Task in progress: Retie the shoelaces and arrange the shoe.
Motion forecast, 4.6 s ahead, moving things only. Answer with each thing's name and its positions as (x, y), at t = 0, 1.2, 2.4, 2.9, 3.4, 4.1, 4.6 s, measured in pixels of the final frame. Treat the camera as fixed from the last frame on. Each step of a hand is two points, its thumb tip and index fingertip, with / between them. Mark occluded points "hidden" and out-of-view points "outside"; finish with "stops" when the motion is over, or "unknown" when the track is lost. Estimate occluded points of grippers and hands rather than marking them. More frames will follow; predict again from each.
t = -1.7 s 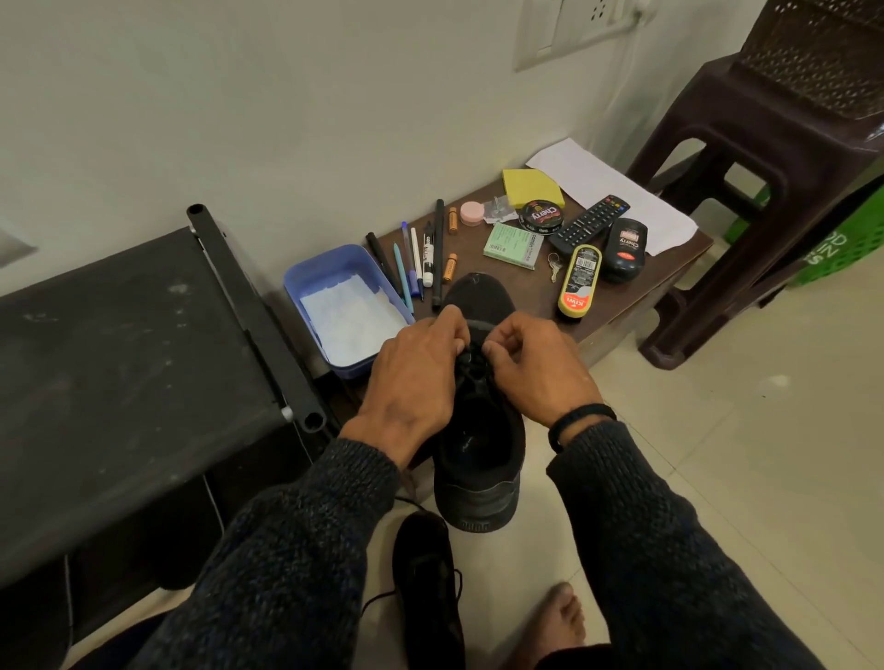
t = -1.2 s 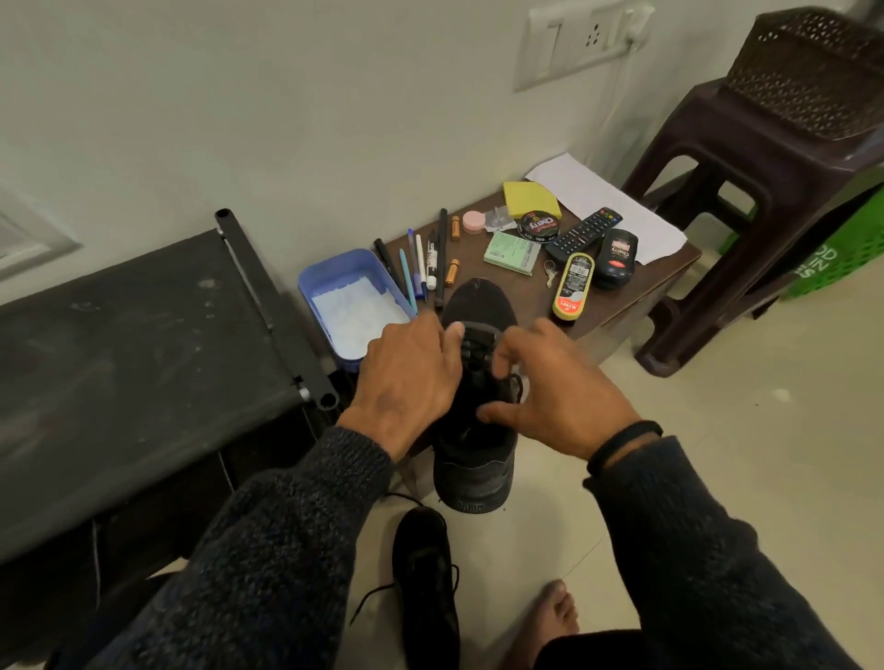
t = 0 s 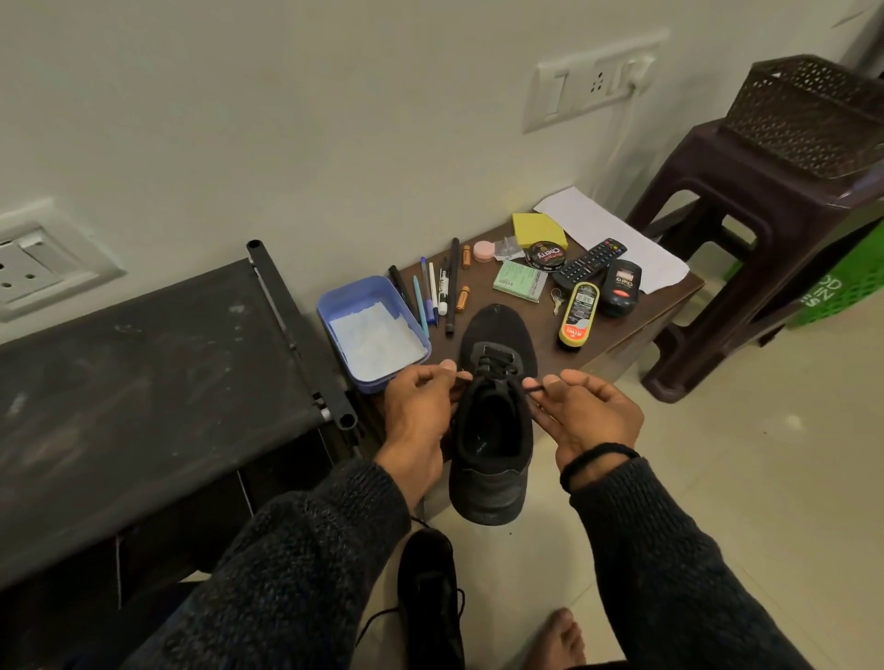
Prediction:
black lace-up sneaker: (493, 407) (462, 424) (486, 418) (453, 405) (466, 446) (461, 415) (461, 415)
left hand: (449, 366)/(456, 367) (452, 95)/(472, 97) (438, 434)/(432, 404) (478, 459)/(484, 436) (506, 220)/(508, 212) (484, 206)/(483, 235) (451, 242)/(448, 272)
right hand: (547, 387)/(563, 375) (565, 127)/(588, 119) (581, 63)/(590, 44) (519, 30)/(524, 1) (499, 52)/(506, 30) (480, 274)/(461, 270) (484, 253)/(464, 282)

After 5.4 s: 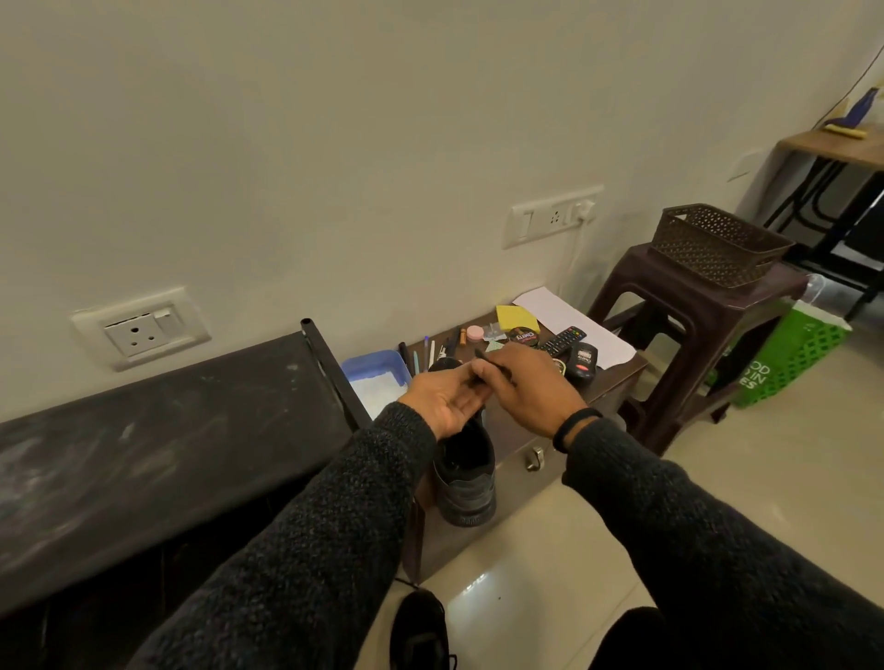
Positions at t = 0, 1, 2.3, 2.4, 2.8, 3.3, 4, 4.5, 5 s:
black lace-up sneaker: (466, 449) (463, 443) (464, 437) (462, 436) stops
left hand: (485, 368)/(488, 372) (459, 386)/(469, 376) (451, 442)/(454, 440) (452, 444)/(453, 447) (453, 440)/(451, 442) (451, 434)/(445, 416) (456, 426)/(441, 404) (456, 426)/(438, 413) (446, 431)/(437, 414)
right hand: (479, 362)/(483, 380) (464, 393)/(469, 395) (465, 425)/(467, 423) (464, 424)/(471, 423) (468, 442)/(475, 436) (456, 424)/(473, 389) (461, 418)/(472, 413) (464, 431)/(471, 428) (457, 455)/(454, 386)

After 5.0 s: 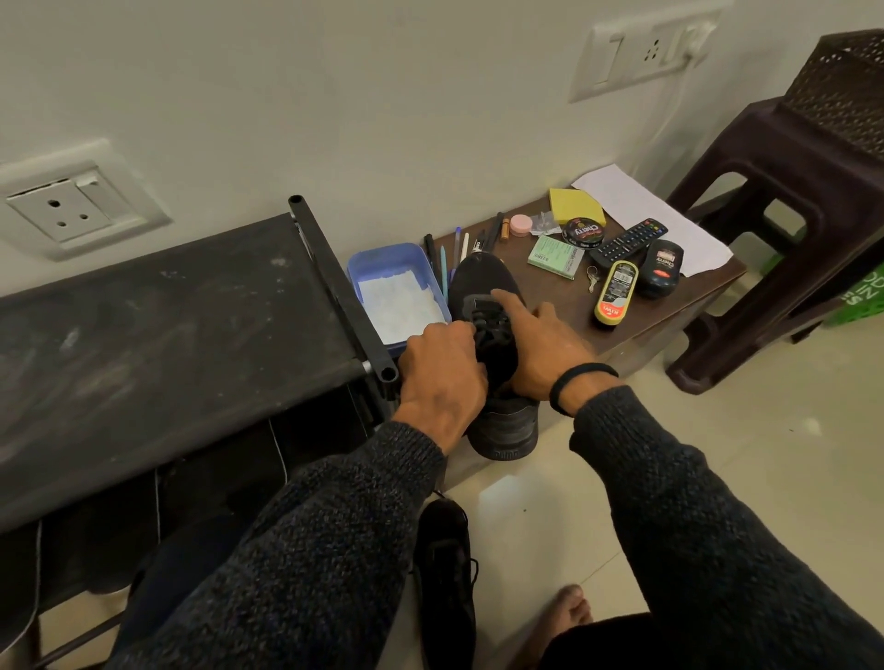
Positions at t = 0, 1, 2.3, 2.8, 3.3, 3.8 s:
black lace-up sneaker: (496, 355) (502, 354) (549, 442) (534, 579) (519, 549) (502, 577)
left hand: (481, 353)/(470, 330) (498, 378)/(478, 331) (545, 446)/(532, 431) (518, 619)/(483, 622) (485, 590)/(472, 590) outside
right hand: (493, 382)/(494, 295) (518, 372)/(542, 338) (543, 401)/(554, 376) (525, 645)/(556, 629) (510, 600)/(527, 578) (514, 654)/(543, 623)

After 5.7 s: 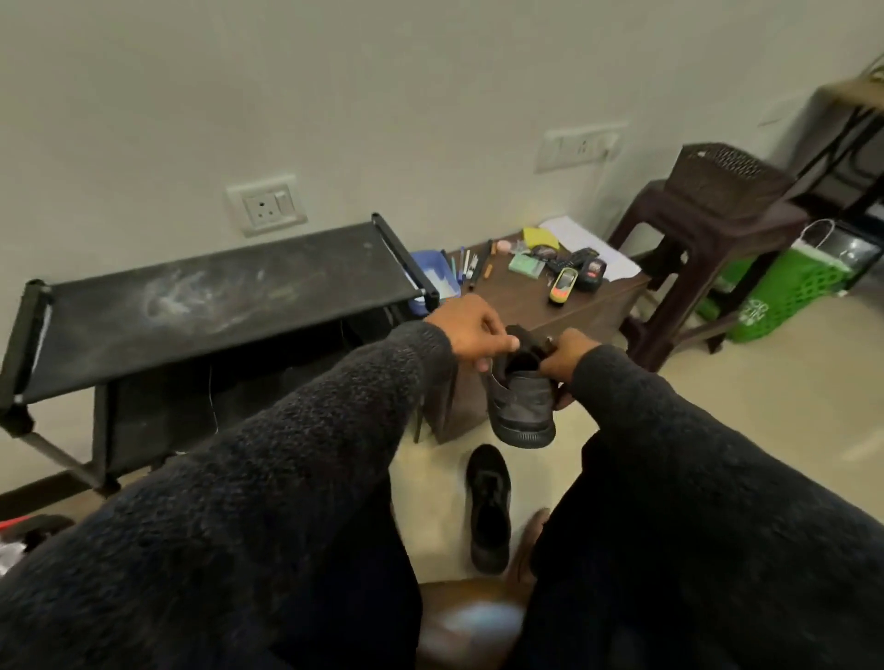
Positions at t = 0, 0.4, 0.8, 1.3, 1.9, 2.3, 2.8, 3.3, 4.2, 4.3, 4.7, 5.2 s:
black lace-up sneaker: (521, 387) (516, 336) (512, 333) (514, 335) (504, 327) stops
left hand: (520, 342)/(506, 350) (510, 304)/(510, 268) (517, 307)/(490, 312) (494, 307)/(482, 318) (500, 286)/(507, 284) (504, 293)/(509, 292) (505, 295)/(510, 296) (506, 295)/(510, 296) (500, 284)/(508, 282) stops
right hand: (537, 381)/(541, 374) (525, 335)/(537, 282) (527, 329)/(530, 295) (529, 309)/(540, 316) (529, 296)/(524, 296) (521, 299)/(512, 296) (514, 301)/(512, 304) (523, 291)/(526, 297) (527, 289)/(524, 288) stops

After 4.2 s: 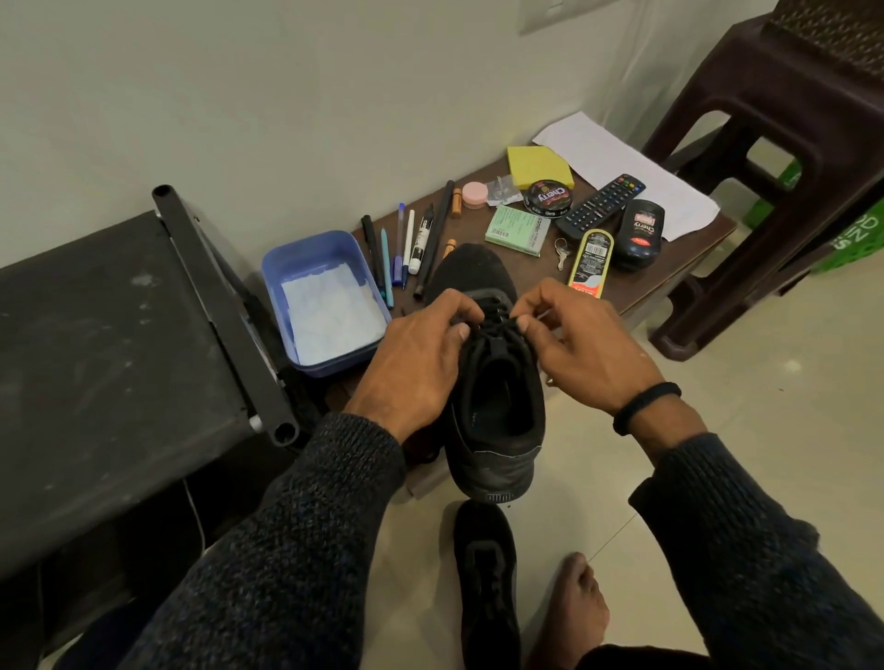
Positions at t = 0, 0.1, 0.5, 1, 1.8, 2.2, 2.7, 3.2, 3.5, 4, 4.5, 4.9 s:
black lace-up sneaker: (490, 370) (492, 370) (491, 373) (490, 374) (487, 373) (485, 360) (488, 358) (492, 349) (487, 358) (472, 440) (465, 503) (464, 505)
left hand: (464, 323)/(481, 315) (475, 332)/(489, 322) (465, 320)/(473, 325) (467, 322)/(481, 316) (458, 308)/(434, 377) (503, 353)/(459, 378) (458, 307)/(454, 289) (413, 313)/(415, 297) (390, 262)/(400, 248) unknown
right hand: (523, 319)/(517, 319) (529, 319)/(525, 320) (529, 309)/(510, 308) (518, 316)/(516, 317) (492, 390)/(483, 296) (496, 336)/(542, 312) (505, 332)/(516, 304) (562, 328)/(572, 316) (606, 282)/(636, 279) outside unknown

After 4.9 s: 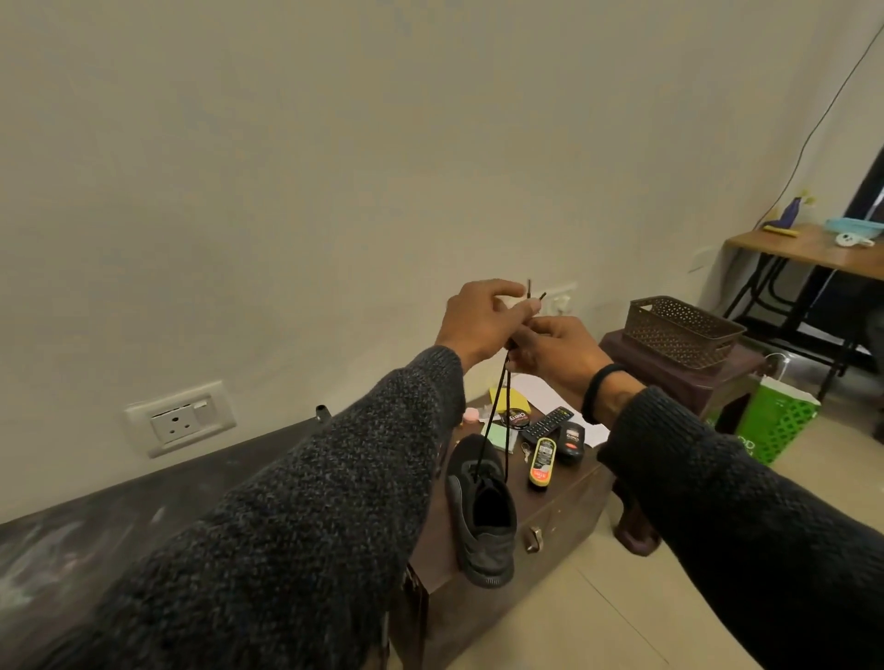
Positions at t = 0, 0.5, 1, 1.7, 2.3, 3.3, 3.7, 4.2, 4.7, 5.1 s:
left hand: (531, 299)/(527, 300) (497, 398)/(493, 405) (479, 392)/(481, 403) (502, 497)/(506, 490) (485, 503)/(481, 498) (491, 502)/(484, 481) (496, 488)/(490, 479) (489, 494)/(486, 472) (493, 500)/(472, 481) (475, 532)/(485, 516)
right hand: (517, 329)/(504, 341) (530, 364)/(535, 352) (501, 433)/(480, 432) (491, 477)/(498, 476) (500, 514)/(498, 511) (498, 490)/(514, 473) (501, 517)/(504, 508) (499, 487)/(501, 473) (492, 494)/(510, 473) (509, 563)/(498, 543)

